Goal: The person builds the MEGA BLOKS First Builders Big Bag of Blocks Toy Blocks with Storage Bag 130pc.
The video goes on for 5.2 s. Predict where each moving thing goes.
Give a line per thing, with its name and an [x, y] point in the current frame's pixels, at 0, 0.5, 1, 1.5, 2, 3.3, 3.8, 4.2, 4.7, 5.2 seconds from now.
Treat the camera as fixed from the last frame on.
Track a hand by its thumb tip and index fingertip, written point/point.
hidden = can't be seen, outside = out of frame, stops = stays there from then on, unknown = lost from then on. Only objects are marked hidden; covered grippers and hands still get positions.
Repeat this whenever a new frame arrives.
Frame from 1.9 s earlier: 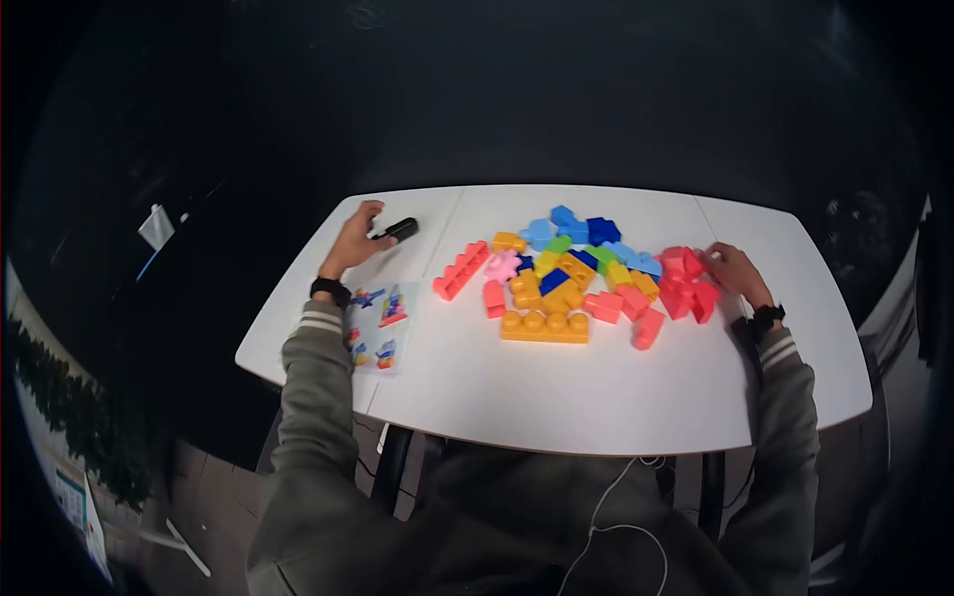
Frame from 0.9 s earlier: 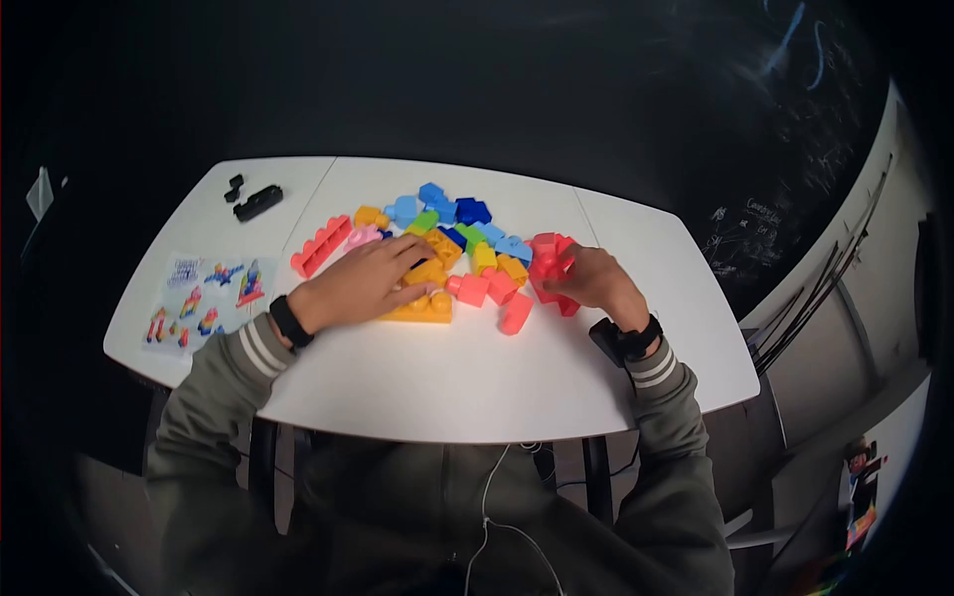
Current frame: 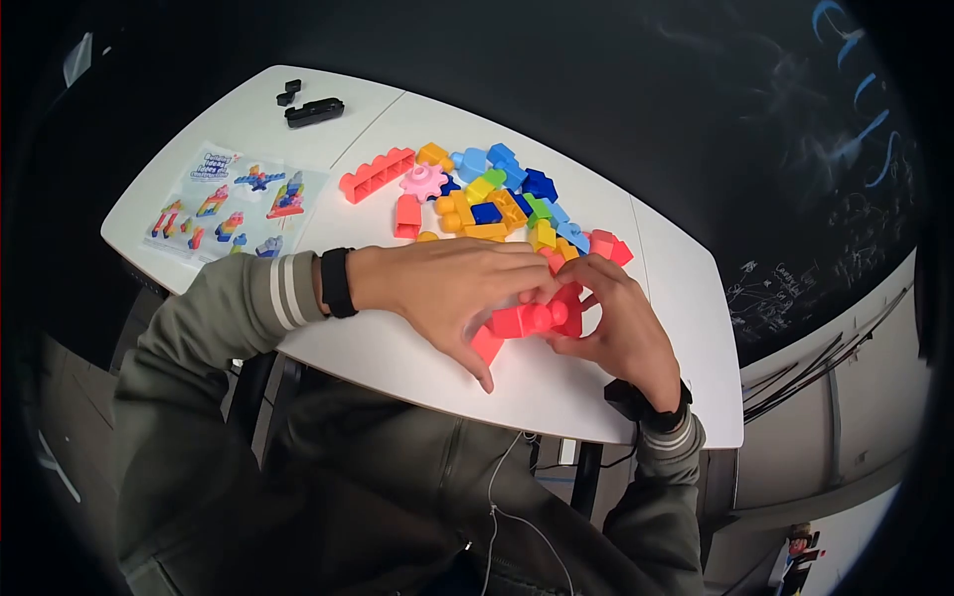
red two-stud block: [531, 319] [532, 331] [513, 328] [500, 317] [502, 320] [505, 317] [505, 317] [502, 317] [492, 317] [472, 311]
red sloped block: [569, 319] [564, 354] [550, 354] [552, 343] [548, 337] [554, 347] [554, 347] [544, 340] [531, 327] [526, 324]
red sloped block: [619, 253] [619, 253] [619, 253] [619, 253] [619, 253] [608, 244] [473, 256] [458, 291] [467, 306] [449, 305]
coral single-stud block: [486, 346] [500, 293] [513, 283] [530, 269] stops
left hand: [485, 379]/[548, 298] [481, 300]/[528, 274] [514, 322]/[532, 291] [497, 336]/[513, 296] [494, 340]/[518, 305] [514, 243]/[529, 213] [438, 267]/[471, 230] [439, 309]/[448, 265] [475, 330]/[487, 289] [505, 292]/[503, 250]
right hand: [549, 333]/[557, 284] [555, 349]/[555, 312] [533, 353]/[543, 312] [537, 366]/[550, 321] [514, 363]/[529, 300] [586, 261]/[605, 228] [513, 309]/[535, 234] [516, 347]/[524, 301] [515, 336]/[513, 296] [502, 345]/[505, 290]

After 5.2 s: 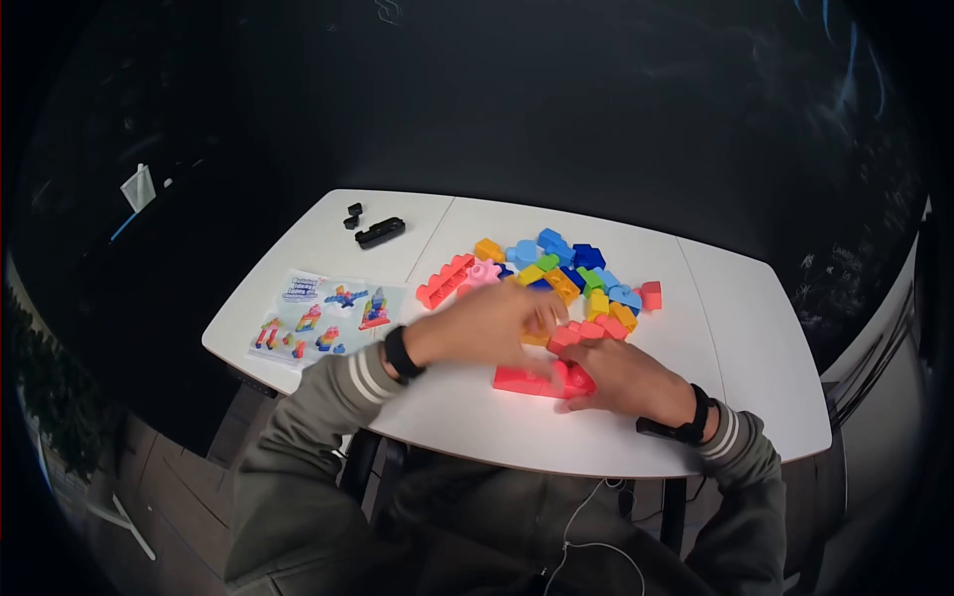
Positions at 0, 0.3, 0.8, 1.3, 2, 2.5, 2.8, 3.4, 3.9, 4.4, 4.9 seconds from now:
red two-stud block: [540, 381] [530, 423] stops
red sloped block: [578, 384] [600, 393] [603, 413] stops
long coral four-stud block: [444, 280] [444, 280] [448, 282] [538, 274] [583, 369] [576, 381] [554, 385] [538, 409] [551, 410] stops
long orange four-stud block: [508, 326] [508, 326] [508, 326] [508, 326] [508, 326] [508, 326] [515, 334] [533, 363] [550, 390] stops
coral single-stud block: [589, 331] [589, 331] [589, 331] [589, 331] [589, 331] [589, 331] [589, 331] [589, 331] [589, 331] [589, 331] [580, 362]
left hand: [559, 361]/[553, 327] [443, 245]/[428, 238] [446, 280]/[433, 268] [505, 289]/[531, 248] [557, 397]/[581, 347] [522, 309]/[527, 277] [504, 341]/[509, 317] [555, 394]/[549, 379] [537, 429]/[559, 385] [562, 352]/[565, 338] [556, 354]/[575, 327]
right hand: [571, 406]/[567, 359] [569, 392]/[580, 343] [577, 378]/[592, 339] [584, 354]/[602, 276] [597, 381]/[596, 355] [599, 393]/[600, 366] [582, 404]/[585, 373] [567, 426]/[578, 375] [570, 440]/[586, 385] [597, 376]/[608, 339] [584, 378]/[589, 328]

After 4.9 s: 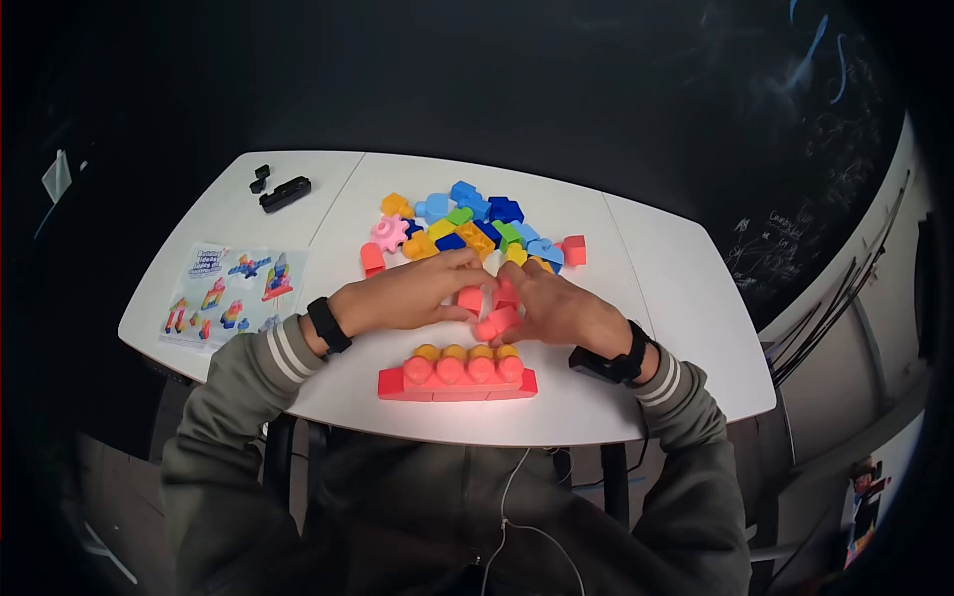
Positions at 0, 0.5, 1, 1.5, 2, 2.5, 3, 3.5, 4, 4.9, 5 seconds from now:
red sloped block: [389, 384] [389, 384] [389, 384] [389, 384] [389, 384] [389, 384] [405, 398] [400, 365] stops
long coral four-stud block: [464, 375] [464, 375] [464, 375] [464, 375] [464, 375] [464, 375] [462, 380] [476, 355] stops
long orange four-stud block: [465, 353] [465, 353] [465, 353] [465, 353] [465, 353] [465, 353] [476, 344] [487, 335] hidden hidden hidden
coral single-stud block: [470, 301] [463, 303] [432, 312] [419, 318] [429, 337] [438, 334] [443, 351] [436, 326] [435, 324] hidden hidden
coral single-stud block: [496, 323] [514, 301] [495, 304] [469, 329] [462, 339] [472, 336] [471, 345] [462, 323] [461, 322] [454, 318] [453, 318]
coral single-stud block: [505, 294] [505, 294] [505, 294] [505, 294] [505, 294] [505, 294] [505, 294] [505, 294] [516, 307] [483, 321] [481, 321]
left hand: [470, 315]/[491, 285] [460, 329]/[475, 294] [428, 326]/[438, 300] [412, 339]/[427, 310] [425, 360]/[429, 326] [440, 361]/[431, 318] [442, 400]/[447, 329] [438, 374]/[422, 323] [440, 373]/[427, 324] [441, 370]/[436, 316] [435, 368]/[442, 319]
right hand: [503, 339]/[507, 285] [507, 317]/[497, 278] [492, 324]/[485, 288] [465, 343]/[461, 308] [463, 349]/[463, 321] [466, 341]/[470, 317] [476, 396]/[471, 330] [520, 290]/[522, 256] [498, 332]/[496, 296] [493, 371]/[476, 319] [486, 377]/[476, 315]

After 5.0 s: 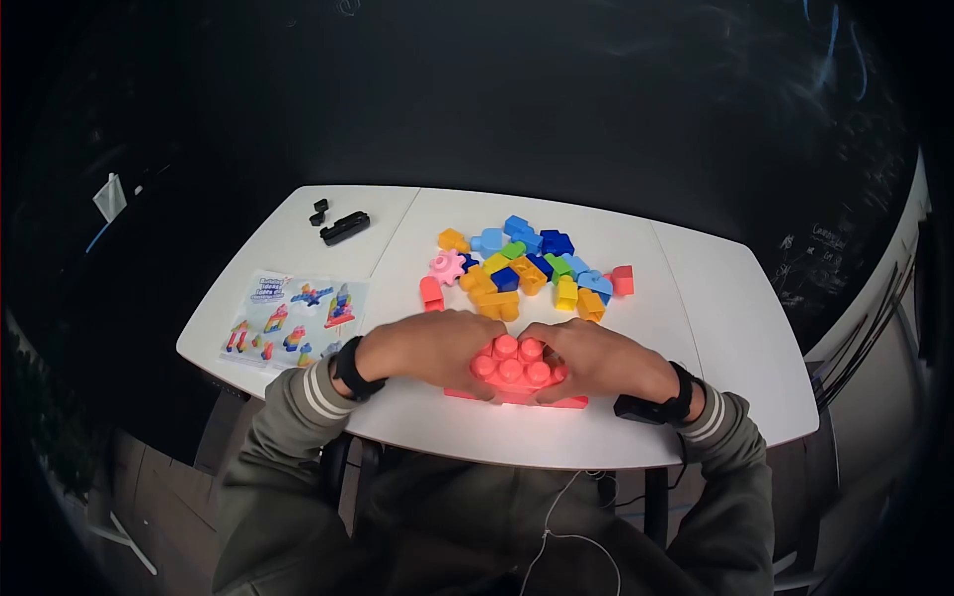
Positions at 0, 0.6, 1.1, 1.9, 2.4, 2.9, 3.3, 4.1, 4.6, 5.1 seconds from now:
coral single-stud block: [431, 294] [428, 298] [532, 289] [561, 356] stops
orange two-stud block: [496, 304] [496, 304] [496, 304] [496, 304] [499, 306] [501, 309] [492, 279] [488, 285] [498, 279] [511, 322]
orange two-stud block: [528, 274] [528, 274] [528, 274] [528, 274] [528, 274] [540, 286] [551, 280] [530, 357] [528, 355] [537, 338]
left hand: [488, 393]/[496, 348] [438, 291]/[419, 278] [509, 296]/[522, 257] [505, 393]/[525, 341] [512, 342]/[518, 324] [497, 316]/[487, 300] [494, 284]/[477, 277] [495, 264]/[516, 269] [511, 288]/[515, 256] [522, 358]/[521, 297]
right hand: [535, 402]/[528, 345] [540, 373]/[544, 320] [529, 330]/[536, 280] [550, 348]/[547, 346] [543, 308]/[542, 296] [534, 302]/[539, 273] [544, 289]/[528, 231] [540, 362]/[512, 343] [541, 354]/[517, 339] [551, 340]/[532, 289]

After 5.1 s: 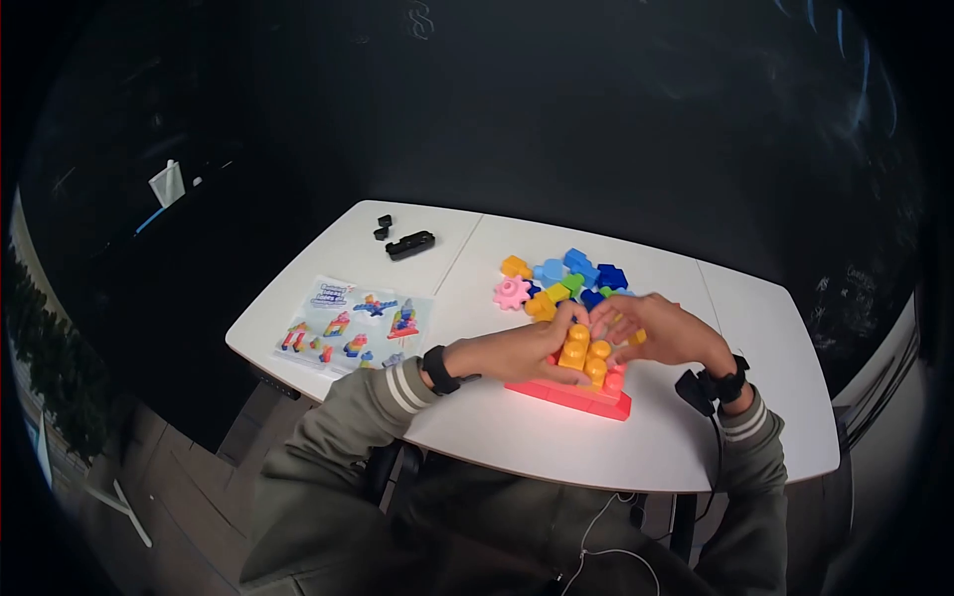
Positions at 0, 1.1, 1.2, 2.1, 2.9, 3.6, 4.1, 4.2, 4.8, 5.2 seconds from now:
orange two-stud block: [574, 347] [583, 350] [583, 350] [588, 361] stops
orange single-stud block: [516, 267] [516, 267] [516, 267] [511, 273] [565, 304] [556, 332] [557, 336] [560, 336] [563, 350] [563, 350]
orange single-stud block: [642, 338] [642, 338] [642, 338] [642, 338] [632, 328] [627, 343] [625, 348] [628, 351] stops
left hand: [581, 381]/[584, 325] [584, 382]/[588, 333] [581, 383]/[589, 334] [496, 277]/[519, 252] [559, 307]/[576, 278] [543, 345]/[557, 317] [540, 351]/[554, 322] [543, 354]/[558, 322] [454, 195]/[459, 177] [459, 209]/[469, 203]
right hand: [608, 366]/[595, 318] [594, 389]/[599, 311] [594, 390]/[597, 312] [642, 299]/[637, 283] [643, 341]/[624, 307] [630, 364]/[621, 332] [624, 359]/[613, 334] [619, 356]/[612, 331] [620, 370]/[620, 351] [620, 371]/[618, 346]

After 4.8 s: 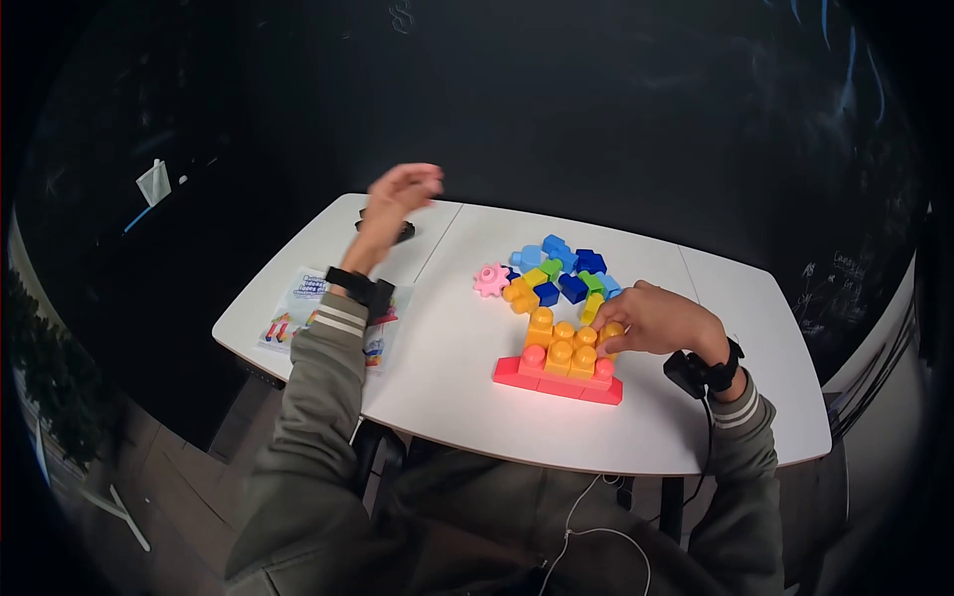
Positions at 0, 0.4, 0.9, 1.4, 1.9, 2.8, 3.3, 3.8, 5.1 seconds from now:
yellow single-stud block: [535, 277] [535, 277] [534, 262] [532, 243] [551, 304] [541, 314] stops
green single-stud block: [552, 268] [552, 268] [552, 268] [552, 268] [555, 265] [563, 259] [560, 273] [546, 286] [545, 287]
left hand: [430, 182]/[435, 165] [436, 197]/[446, 191] [549, 276]/[537, 258] [523, 246]/[537, 229] [539, 321]/[549, 293] [507, 283]/[530, 225] [354, 285]/[370, 189] [415, 313]/[453, 225] [430, 280]/[462, 213]
right hand: [599, 353]/[599, 334] [598, 353]/[596, 328] [598, 352]/[594, 329] [602, 341]/[597, 324] [550, 261]/[542, 240] [564, 282]/[558, 248] [573, 302]/[549, 267] [564, 299]/[526, 276] [601, 327]/[601, 305]

